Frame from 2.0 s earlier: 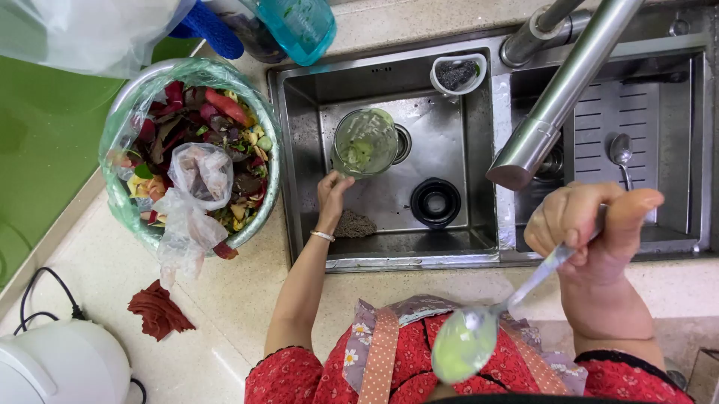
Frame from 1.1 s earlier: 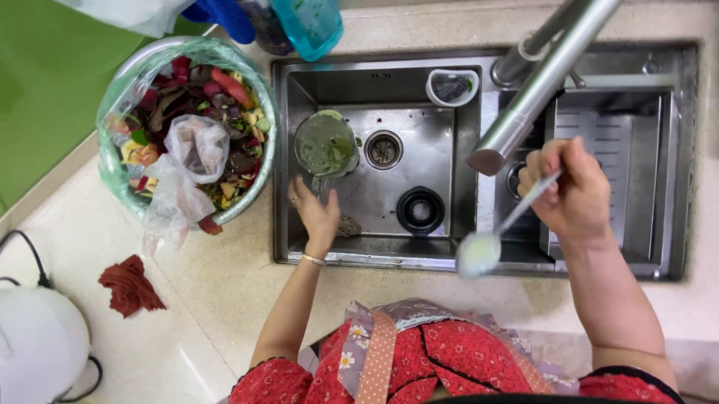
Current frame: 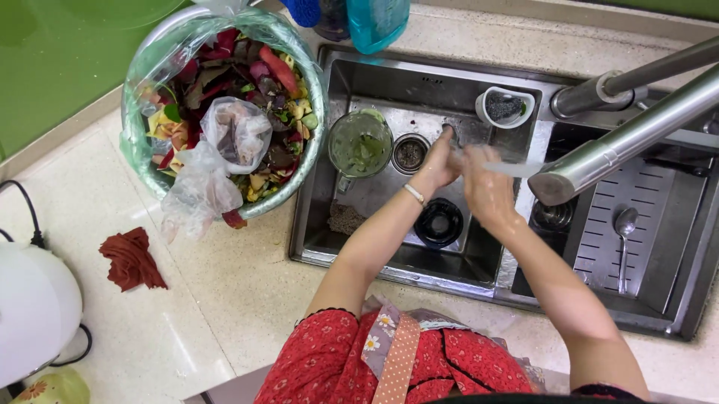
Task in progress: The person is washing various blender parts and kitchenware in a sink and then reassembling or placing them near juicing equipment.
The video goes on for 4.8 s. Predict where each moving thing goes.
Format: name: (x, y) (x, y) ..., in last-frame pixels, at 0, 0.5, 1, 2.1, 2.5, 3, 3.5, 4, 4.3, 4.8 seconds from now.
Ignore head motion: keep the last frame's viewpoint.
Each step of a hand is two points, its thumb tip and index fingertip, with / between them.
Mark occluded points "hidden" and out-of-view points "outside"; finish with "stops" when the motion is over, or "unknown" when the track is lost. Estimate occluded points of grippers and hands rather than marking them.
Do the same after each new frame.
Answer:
metal spoon: (455, 146) (479, 138) (436, 153) (448, 153) (453, 154) (449, 167) (530, 208) (599, 241) stops
black round blender lid: (438, 222) (438, 222) (438, 222) (438, 222) (438, 222) (430, 218) (476, 169) (458, 168) (440, 160) (425, 157)
brown mesh dishcloth: (345, 218) (345, 218) hidden (459, 176) (456, 149) (456, 189) hidden hidden hidden (437, 197)
left hand: (450, 127)/(475, 144) (490, 129)/(495, 135) (443, 139)/(450, 148) (446, 172)/(448, 183) (449, 171)/(452, 175) (434, 220)/(429, 190) (470, 160)/(465, 136) (445, 169)/(443, 165) (426, 162)/(424, 151) (424, 171)/(416, 155)
right hand: (467, 164)/(468, 159) (398, 235)/(394, 222) (393, 211)/(399, 198) (451, 166)/(447, 174) (450, 126)/(445, 125) (431, 133)/(422, 141) (543, 160)/(555, 146) (598, 201)/(624, 179) (472, 140)/(470, 132) (435, 198)/(447, 181)

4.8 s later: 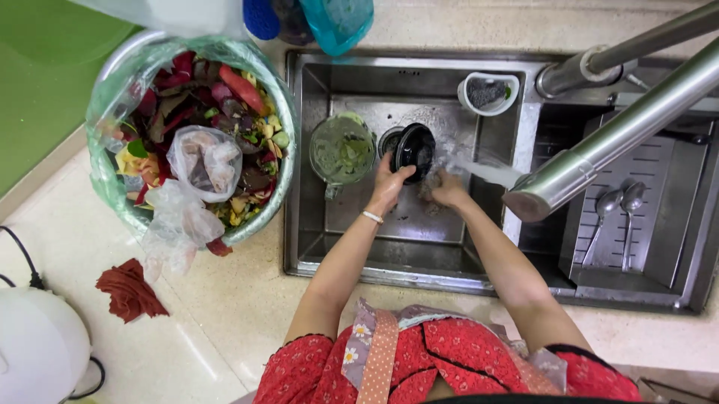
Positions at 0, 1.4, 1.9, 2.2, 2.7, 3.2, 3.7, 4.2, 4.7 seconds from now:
glass blender jar: (343, 149) (343, 149) (343, 149) (343, 149) (343, 149) (343, 149) (343, 149) (343, 149) (416, 172)
black round blender lid: (413, 153) (437, 142) (458, 135) (442, 147) (441, 151) (441, 151) (428, 164) (435, 154) (632, 181)
brown mesh dishcloth: (433, 189) (462, 181) (447, 147) (446, 154) (459, 149) (459, 159) (430, 213) stops
left hand: (414, 167)/(405, 151) (427, 163)/(427, 133) (436, 188)/(448, 154) (425, 152)/(427, 146) (436, 173)/(428, 156) (434, 169)/(427, 142) (406, 161)/(406, 144) (347, 199)/(313, 183) (398, 191)/(381, 194)
right hand: (429, 191)/(440, 172) (472, 168)/(466, 165) (442, 174)/(447, 150) (471, 191)/(460, 167) (468, 159)/(467, 149) (469, 181)/(464, 162) (458, 144)/(454, 140) (434, 147)/(447, 126) (613, 201)/(638, 185)

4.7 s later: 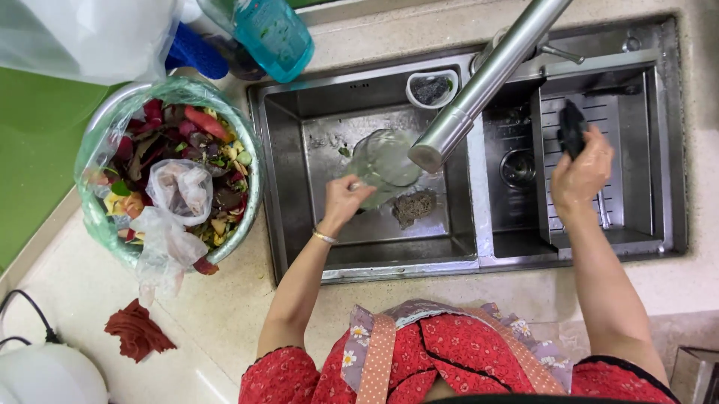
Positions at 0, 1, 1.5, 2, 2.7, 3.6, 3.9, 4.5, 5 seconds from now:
glass blender jar: (382, 165) (397, 148) (383, 162) (384, 173) (374, 176) (378, 172) (390, 170) (376, 171) (386, 166)
black round blender lid: (573, 130) (574, 157) stops
brown mesh dishcloth: (413, 206) (406, 214) (418, 172) (396, 178) (415, 160) (390, 168) (397, 163) (423, 166) (433, 173)
left hand: (372, 188)/(357, 194) (418, 173)/(411, 190) (416, 189)/(401, 194) (412, 198)/(387, 206) (394, 192)/(369, 203) (429, 212)/(401, 214) (435, 208)/(405, 209) (398, 200)/(369, 206) (378, 171)/(354, 193)
right hand: (568, 155)/(584, 134) (407, 215)/(402, 201) (422, 151)/(414, 157) (393, 166)/(384, 169) (409, 168)/(420, 147) (416, 164)/(404, 157) (412, 161)/(402, 152) (440, 177)/(437, 160) (440, 148)/(432, 142)

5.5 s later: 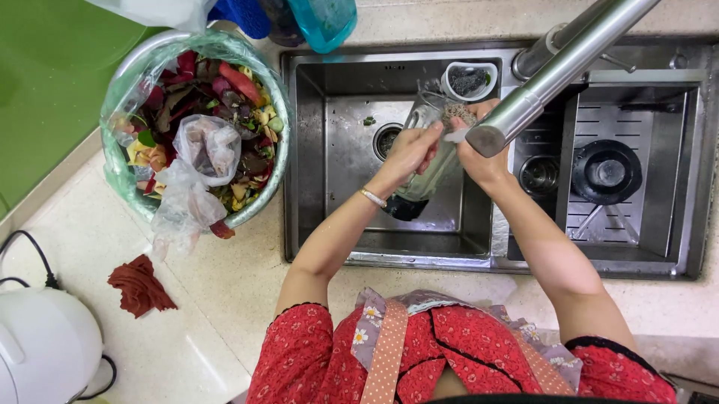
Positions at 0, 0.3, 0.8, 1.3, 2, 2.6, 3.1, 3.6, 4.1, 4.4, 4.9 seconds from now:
glass blender jar: (428, 151) (422, 143) (424, 97) (439, 146) (418, 178) (416, 164) (405, 142) (430, 169) (404, 145) (435, 187) (431, 161)
brown mesh dishcloth: (456, 116) (448, 161) hidden hidden hidden hidden hidden hidden hidden hidden hidden
left hand: (442, 131)/(434, 154) (430, 100)/(436, 122) (418, 85)/(430, 109) (455, 155)/(444, 173) (381, 150)/(371, 169) (424, 123)/(432, 144) (448, 151)/(429, 160) (458, 192)/(441, 193) (422, 183)/(408, 183) (435, 210)/(411, 204) (426, 148)/(408, 168)
right hand: (457, 126)/(465, 120) (446, 168)/(452, 156) (451, 163)/(466, 142) (482, 114)/(469, 112) (444, 138)/(433, 143) (471, 123)/(470, 109) (456, 101)/(460, 107) (470, 100)/(432, 131) (418, 173)/(434, 127) (429, 156)/(409, 157) (448, 130)/(485, 96)

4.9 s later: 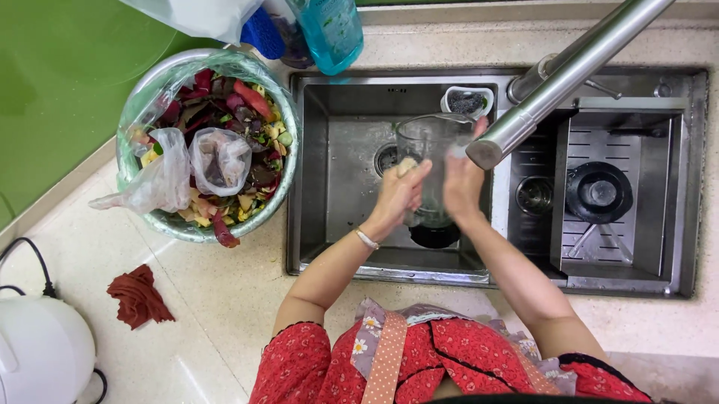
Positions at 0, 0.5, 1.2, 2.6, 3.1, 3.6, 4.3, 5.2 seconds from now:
glass blender jar: (435, 177) (454, 177) (424, 163) (383, 190) (391, 174) (443, 169) (461, 174) (432, 175)
left hand: (430, 166)/(413, 184) (465, 162)/(451, 175) (423, 192)/(396, 201) (444, 208)/(444, 205) (427, 179)/(408, 175) (439, 142)/(438, 178) (476, 192)/(477, 168) (421, 205)/(395, 215)
right hand: (450, 150)/(485, 119) (502, 140)/(487, 138) (469, 149)/(475, 136) (423, 204)/(418, 208) (438, 156)/(438, 156) (475, 171)/(476, 175) (487, 171)/(478, 175) (463, 182)/(463, 166)

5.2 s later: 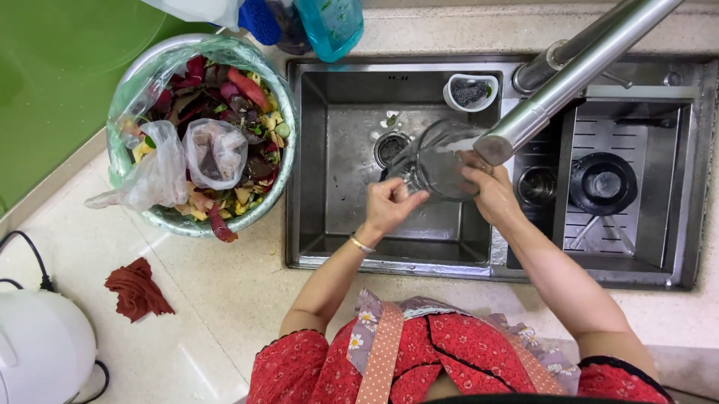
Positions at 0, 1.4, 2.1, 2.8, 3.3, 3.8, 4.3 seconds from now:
glass blender jar: (436, 163) (397, 169) (428, 168) (453, 185) (446, 179) (396, 200) (379, 217)
black round blender lid: (602, 184) (602, 184) (602, 184) (602, 184) (602, 184) (616, 184) (665, 179)
left hand: (424, 194)/(397, 205) (464, 225)/(463, 226) (431, 157)/(416, 170) (438, 192)/(419, 193) (425, 196)/(407, 197) (454, 213)/(434, 206) (438, 223)/(421, 216)
right hand: (468, 170)/(468, 153) (417, 182)/(408, 179) (449, 151)/(458, 138) (461, 148)/(447, 141) (606, 92)/(638, 70) (567, 217)/(589, 169) (659, 186)/(660, 178)

